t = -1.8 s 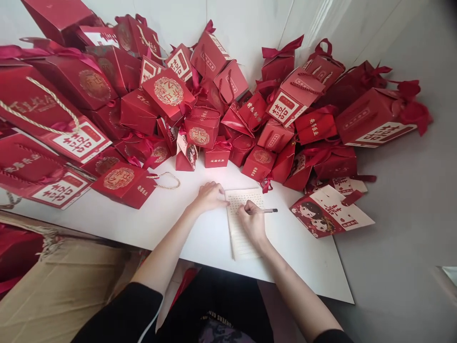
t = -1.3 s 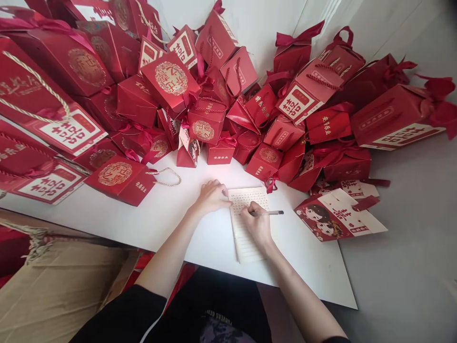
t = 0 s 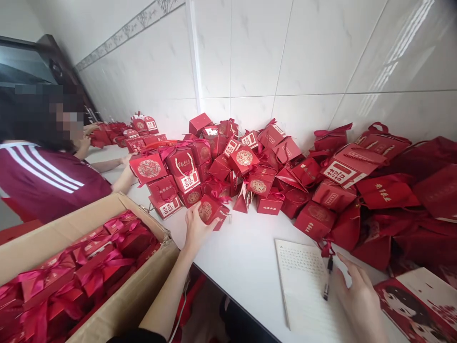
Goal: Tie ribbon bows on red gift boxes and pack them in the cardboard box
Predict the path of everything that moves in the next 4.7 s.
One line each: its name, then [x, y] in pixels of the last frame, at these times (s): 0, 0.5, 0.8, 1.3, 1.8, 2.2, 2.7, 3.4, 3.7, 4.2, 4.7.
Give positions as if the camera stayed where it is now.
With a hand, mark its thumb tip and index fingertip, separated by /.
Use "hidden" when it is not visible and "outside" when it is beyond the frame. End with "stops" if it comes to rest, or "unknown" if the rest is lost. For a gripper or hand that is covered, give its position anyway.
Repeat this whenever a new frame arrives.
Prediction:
small red gift box with ribbon bow and rope handles: [212, 212] [285, 283] [299, 297] [307, 302] [324, 319] [329, 324] [295, 293] [294, 287] [295, 288] [297, 291] [297, 294]
white lined notepad: [308, 289] [316, 268] [346, 291] stops
left hand: [216, 220]/[201, 203] [272, 305]/[271, 255] [265, 276]/[270, 270] [286, 296]/[273, 307] [276, 212]/[271, 225] [301, 216]/[298, 213] [295, 280]/[290, 268] [279, 272]/[268, 280] [279, 275]/[267, 276] [283, 281]/[265, 281] [277, 273]/[266, 284]
right hand: [338, 272]/[333, 256] [319, 281]/[312, 277] [348, 293]/[330, 305] [340, 294]/[341, 309] outside unknown

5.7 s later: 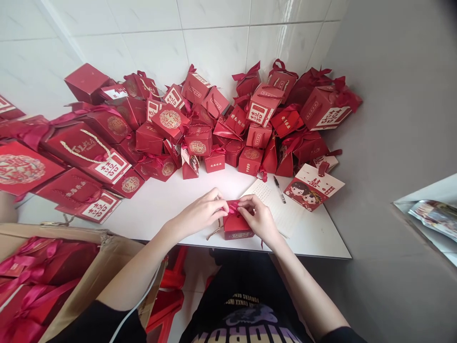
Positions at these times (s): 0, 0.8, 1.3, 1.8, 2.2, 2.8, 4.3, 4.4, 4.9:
left hand: [226, 210]/[228, 216] [232, 202]/[232, 206] [236, 213]/[239, 215] [237, 209]/[240, 220] [234, 209]/[239, 223] [232, 210]/[236, 226] [226, 215]/[230, 220] [227, 221]/[229, 221] [231, 218]/[226, 230]
right hand: [239, 207]/[237, 202] [238, 210]/[243, 208] [241, 211]/[243, 212] [241, 212]/[242, 215] [246, 210]/[243, 212] [246, 217]/[245, 217] [255, 225]/[257, 229] [255, 223]/[257, 227] [249, 221]/[260, 233]

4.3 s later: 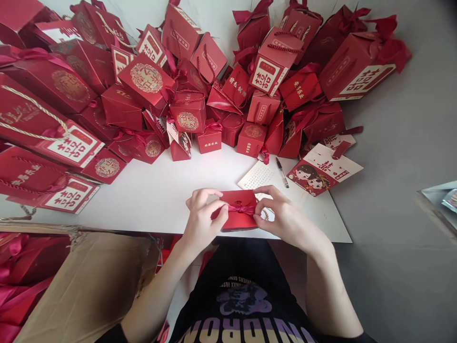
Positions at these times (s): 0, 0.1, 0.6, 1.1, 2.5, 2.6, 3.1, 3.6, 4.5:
left hand: [223, 205]/[228, 210] [225, 212]/[227, 212] [230, 209]/[224, 222] [228, 214]/[232, 213] [233, 210]/[235, 210] [231, 209]/[235, 210] [231, 209]/[235, 215] [233, 209]/[235, 216] [226, 216]/[230, 221]
right hand: [257, 216]/[260, 221] [258, 215]/[260, 219] [252, 212]/[264, 224] [243, 218]/[243, 213] [245, 213]/[240, 212] [245, 213]/[240, 213] [246, 214]/[241, 214] [245, 216]/[240, 217] [229, 203]/[229, 208]

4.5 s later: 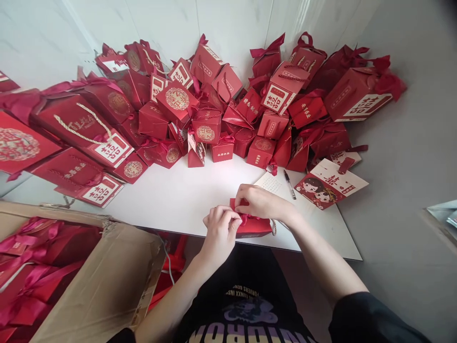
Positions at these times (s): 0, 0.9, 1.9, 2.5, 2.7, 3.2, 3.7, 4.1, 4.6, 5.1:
left hand: [236, 219]/[239, 224] [243, 217]/[240, 220] [236, 213]/[232, 221] [237, 214]/[230, 224] [236, 212]/[228, 222] [233, 211]/[226, 220] [227, 201]/[228, 200] [237, 191]/[236, 197] [244, 189]/[243, 185] [245, 193]/[245, 192]
right hand: [239, 207]/[238, 212] [255, 217]/[256, 218] [261, 213]/[265, 218] [257, 214]/[265, 227] [260, 211]/[266, 224] [266, 209]/[271, 222] [268, 211]/[267, 221] [266, 212]/[265, 211] [255, 185]/[257, 181] [244, 196]/[242, 191]

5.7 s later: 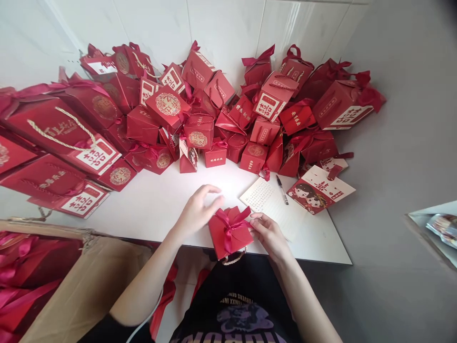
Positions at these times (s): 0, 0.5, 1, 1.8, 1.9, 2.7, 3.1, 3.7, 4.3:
small red gift box with ribbon bow and rope handles: [231, 232] [220, 225] [225, 226] [230, 225] stops
left hand: [224, 197]/[223, 194] [209, 231]/[206, 217] [223, 222]/[223, 222] [226, 221]/[226, 222] [226, 222]/[226, 222] [217, 207]/[209, 221] [217, 213]/[215, 219] [212, 216]/[212, 223] [207, 216]/[215, 212]
right hand: [250, 220]/[251, 218] [230, 250]/[232, 252] [214, 261]/[221, 268] [249, 238]/[254, 254] [251, 237]/[256, 254] [237, 204]/[244, 213] [234, 208]/[243, 217] [240, 208]/[246, 219] [238, 235]/[242, 221]

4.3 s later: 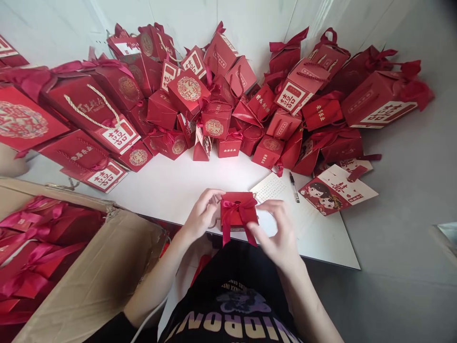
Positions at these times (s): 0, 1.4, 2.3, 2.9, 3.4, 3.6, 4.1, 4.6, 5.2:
left hand: [218, 203]/[225, 201] [221, 215]/[224, 211] [229, 209]/[229, 204] [235, 212]/[234, 212] [234, 206]/[238, 210] [235, 212]/[238, 210] [239, 210]/[238, 209] [227, 199]/[217, 212] [224, 205]/[220, 217]
right hand: [247, 223]/[253, 211] [242, 236]/[239, 238] [243, 236]/[239, 238] [231, 248]/[228, 250] [262, 247]/[256, 255] [251, 231]/[252, 248] [249, 235]/[248, 250] [250, 198]/[257, 209] [254, 200]/[258, 212]

